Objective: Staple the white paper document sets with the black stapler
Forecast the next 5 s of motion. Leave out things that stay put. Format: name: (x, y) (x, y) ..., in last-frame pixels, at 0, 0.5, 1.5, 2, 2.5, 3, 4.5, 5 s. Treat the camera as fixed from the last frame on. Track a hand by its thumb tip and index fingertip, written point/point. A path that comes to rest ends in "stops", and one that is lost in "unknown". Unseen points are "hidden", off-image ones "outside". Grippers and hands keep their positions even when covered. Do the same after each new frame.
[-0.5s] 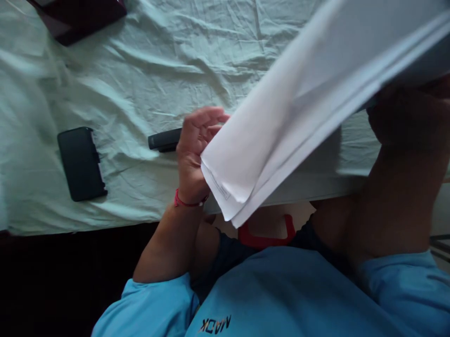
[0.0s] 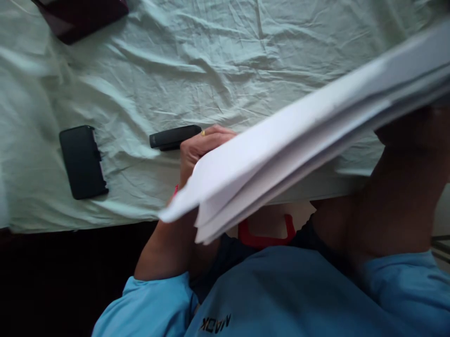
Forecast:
stack of white paper documents: (293, 92) (269, 82) (296, 81) (299, 71) (294, 67) (288, 71) (286, 73) (278, 78)

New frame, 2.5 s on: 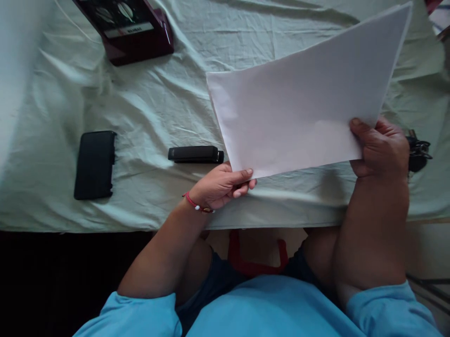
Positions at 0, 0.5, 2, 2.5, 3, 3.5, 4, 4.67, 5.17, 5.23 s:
stack of white paper documents: (301, 112) (296, 114) (292, 113) (286, 116) (285, 116) (285, 115) (289, 114) (312, 112) (293, 120) (294, 125)
left hand: (261, 172)/(252, 183) (261, 175)/(250, 184) (230, 165)/(247, 174) (186, 140)/(195, 132) (209, 147)/(211, 135) (214, 149)/(215, 137) (206, 139)/(201, 129) (234, 142)/(233, 151) (247, 154)/(244, 167) (248, 155)/(241, 173)
right hand: (348, 123)/(354, 115) (345, 123)/(349, 119) (326, 131)/(331, 121) (320, 131)/(324, 123) (320, 131)/(325, 124) (320, 131)/(323, 124) (323, 131)/(324, 119) (360, 126)/(368, 121) (340, 139)/(338, 127) (342, 137)/(339, 128)

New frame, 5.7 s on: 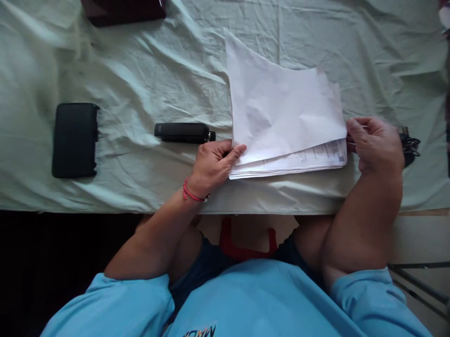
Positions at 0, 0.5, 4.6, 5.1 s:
stack of white paper documents: (288, 120) (298, 119) (300, 109) (300, 110)
left hand: (246, 146)/(229, 165) (251, 165)/(240, 151) (234, 148)/(233, 161) (235, 151)/(235, 159)

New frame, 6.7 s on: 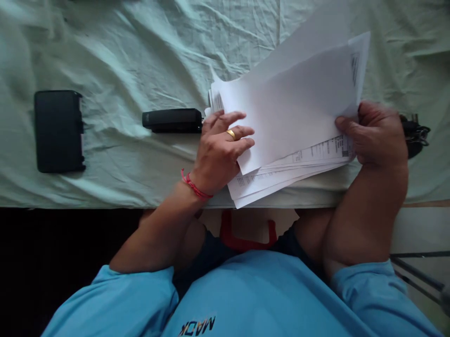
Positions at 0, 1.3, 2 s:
stack of white paper documents: (292, 120) (285, 121) (280, 131)
left hand: (245, 143)/(252, 147) (233, 145)/(239, 129) (235, 147)/(226, 120)
right hand: (335, 125)/(333, 114) (344, 119)/(345, 121) (342, 133)/(344, 142)

